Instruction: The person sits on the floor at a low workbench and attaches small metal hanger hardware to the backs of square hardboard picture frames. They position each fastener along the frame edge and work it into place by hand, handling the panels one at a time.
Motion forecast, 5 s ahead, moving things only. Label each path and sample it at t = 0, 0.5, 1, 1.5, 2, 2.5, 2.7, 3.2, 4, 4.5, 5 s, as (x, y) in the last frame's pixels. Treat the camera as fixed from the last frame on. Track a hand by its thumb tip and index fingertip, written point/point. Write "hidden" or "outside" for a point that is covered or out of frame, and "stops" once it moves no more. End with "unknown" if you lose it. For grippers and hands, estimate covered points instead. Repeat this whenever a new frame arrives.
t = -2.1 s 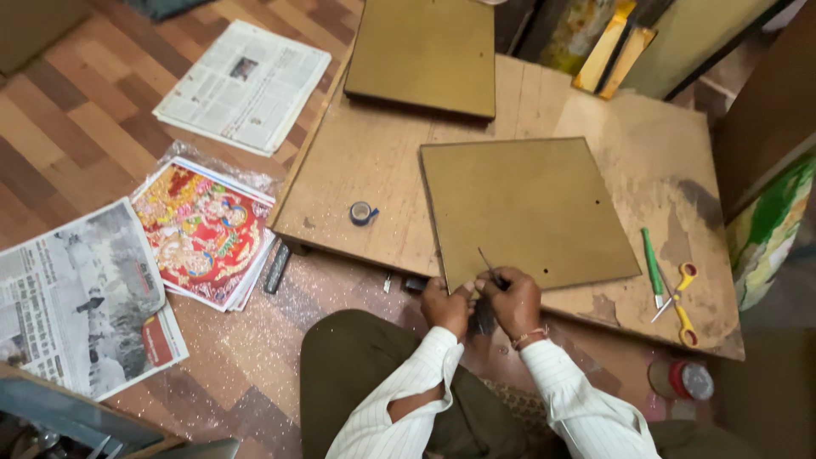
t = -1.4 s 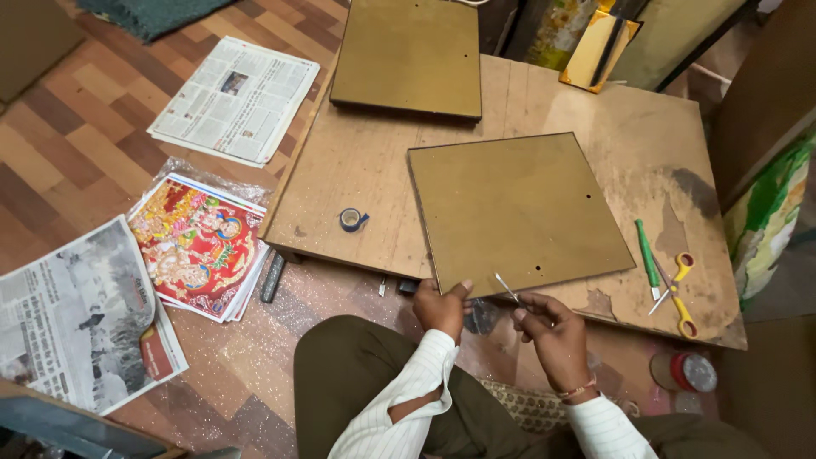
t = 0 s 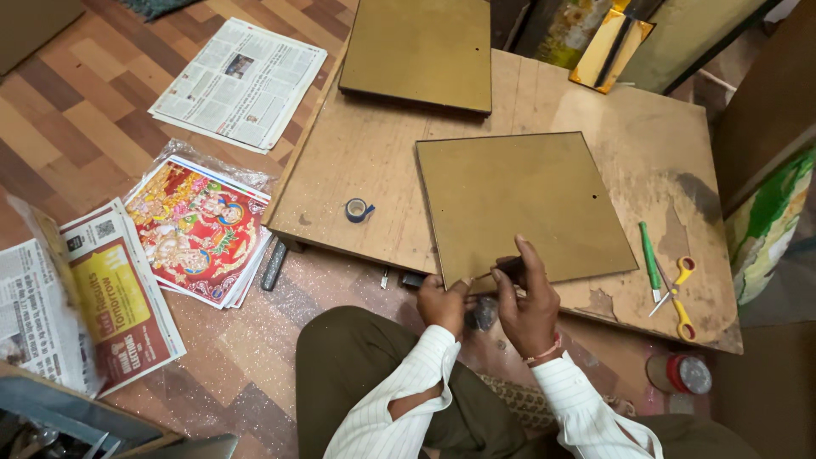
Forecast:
left hand: (466, 277)/(458, 279) (465, 280)/(457, 282) (466, 281)/(458, 283) (466, 279)/(459, 281) (468, 280)/(460, 281) (466, 280)/(460, 280) (466, 280)/(461, 280) (466, 280)/(461, 280) (458, 288)/(456, 274) (467, 292)/(474, 280) (470, 289)/(476, 279)
right hand: (501, 272)/(523, 238) (499, 273)/(521, 239) (495, 272)/(517, 244) (493, 267)/(506, 245) (501, 267)/(516, 235) (494, 264)/(505, 229) (484, 261)/(501, 231) (491, 259)/(501, 240) (502, 265)/(522, 229) (494, 269)/(513, 247) (488, 272)/(503, 249)

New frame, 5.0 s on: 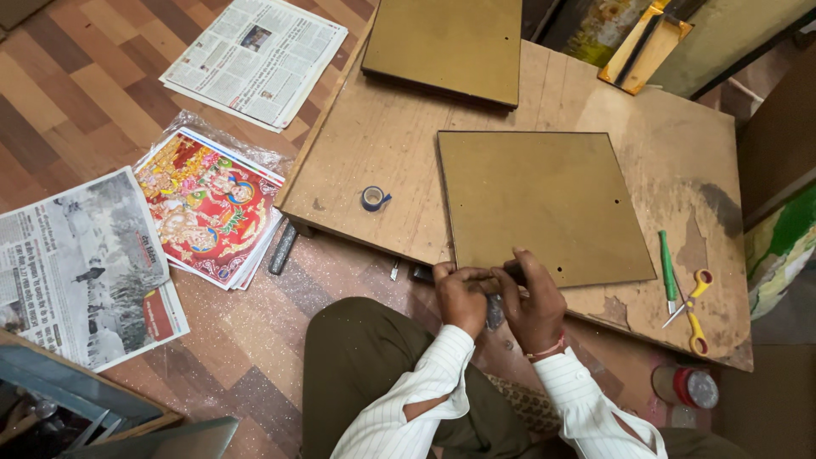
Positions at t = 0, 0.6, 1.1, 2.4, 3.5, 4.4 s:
small black-handled screwdriver: (505, 270) (511, 257) (498, 253) (503, 259) (501, 253) (509, 257)
left hand: (479, 285)/(487, 276) (473, 268)/(479, 253) (485, 266)/(489, 257) (476, 269)/(491, 258) (477, 266)/(488, 255) (482, 268)/(496, 259)
right hand: (503, 271)/(521, 248) (511, 255)/(516, 232) (505, 252)/(498, 228) (507, 259)/(510, 235) (489, 251)/(503, 240) (505, 252)/(518, 247)

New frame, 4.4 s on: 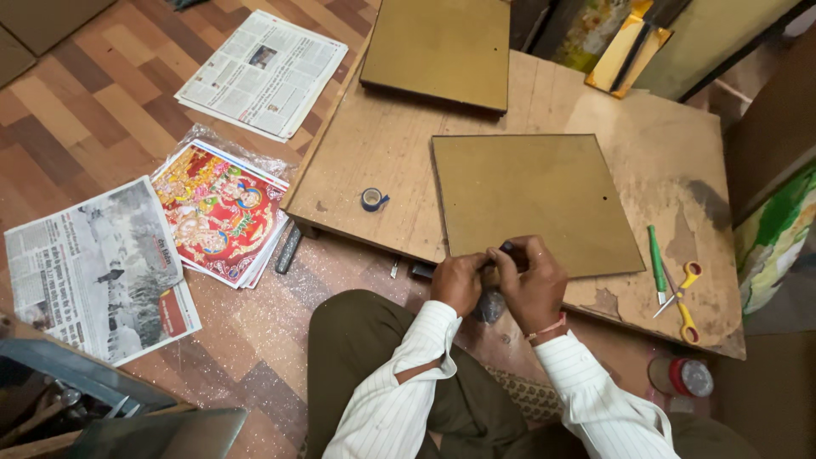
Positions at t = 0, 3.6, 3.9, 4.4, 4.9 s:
square brown hardboard picture frame: (533, 205) (508, 202) (499, 229) stops
small black-handled screwdriver: (501, 252) hidden (574, 364) (570, 355) (569, 351)
left hand: (478, 266)/(491, 257) (565, 330)/(557, 317) (528, 341)/(519, 326) (546, 344)/(538, 329) (548, 346)/(545, 336)

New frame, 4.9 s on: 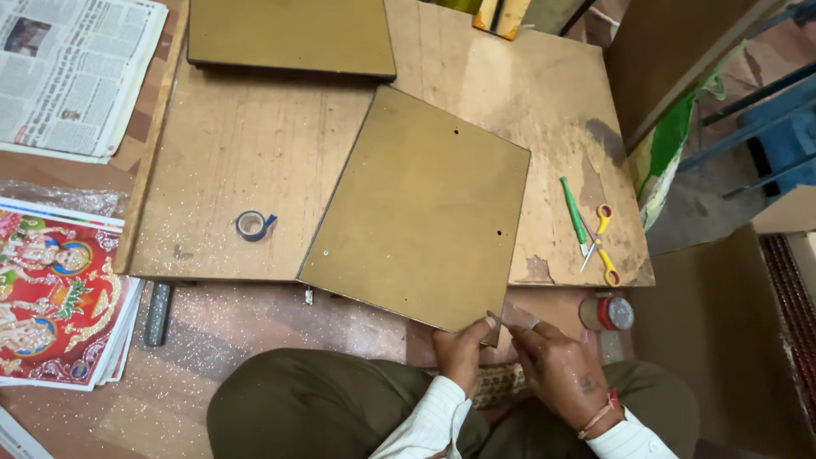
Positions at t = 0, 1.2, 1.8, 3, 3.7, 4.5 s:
small black-handled screwdriver: (510, 328) (530, 320) (526, 315) (522, 316) (517, 315) (514, 315)
right hand: (519, 347)/(511, 329) (536, 314)/(532, 314) (545, 327)/(531, 322) (532, 325)/(521, 314) (531, 328)/(519, 318) (535, 332)/(520, 324)

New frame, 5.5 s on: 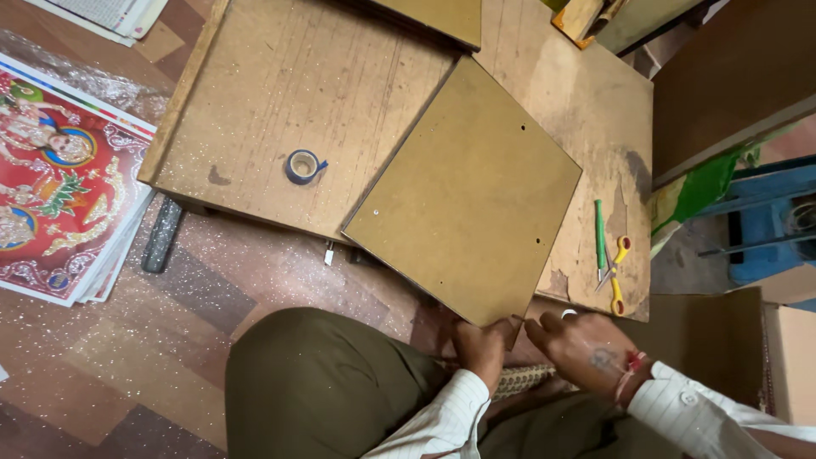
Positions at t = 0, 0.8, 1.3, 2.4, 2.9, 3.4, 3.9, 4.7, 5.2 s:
square brown hardboard picture frame: (465, 198) (465, 196) (465, 196) (455, 167) stops
small black-handled screwdriver: (529, 323) (529, 319) (574, 326) (475, 313) (401, 314) (410, 305) (472, 309) (467, 305) (469, 254)
left hand: (512, 316)/(511, 310) (509, 321)/(508, 318) (427, 267)/(415, 273) (411, 265)/(413, 264) (361, 255)/(358, 254) (377, 257)/(374, 257) (434, 288)/(433, 292) (443, 280)/(445, 290) (436, 249)/(431, 245)
right hand: (549, 357)/(534, 326) (539, 321)/(533, 323) (544, 324)/(550, 323) (469, 310)/(467, 298) (399, 314)/(398, 305) (406, 309)/(404, 301) (453, 298)/(455, 291) (453, 298)/(455, 288) (462, 257)/(459, 251)

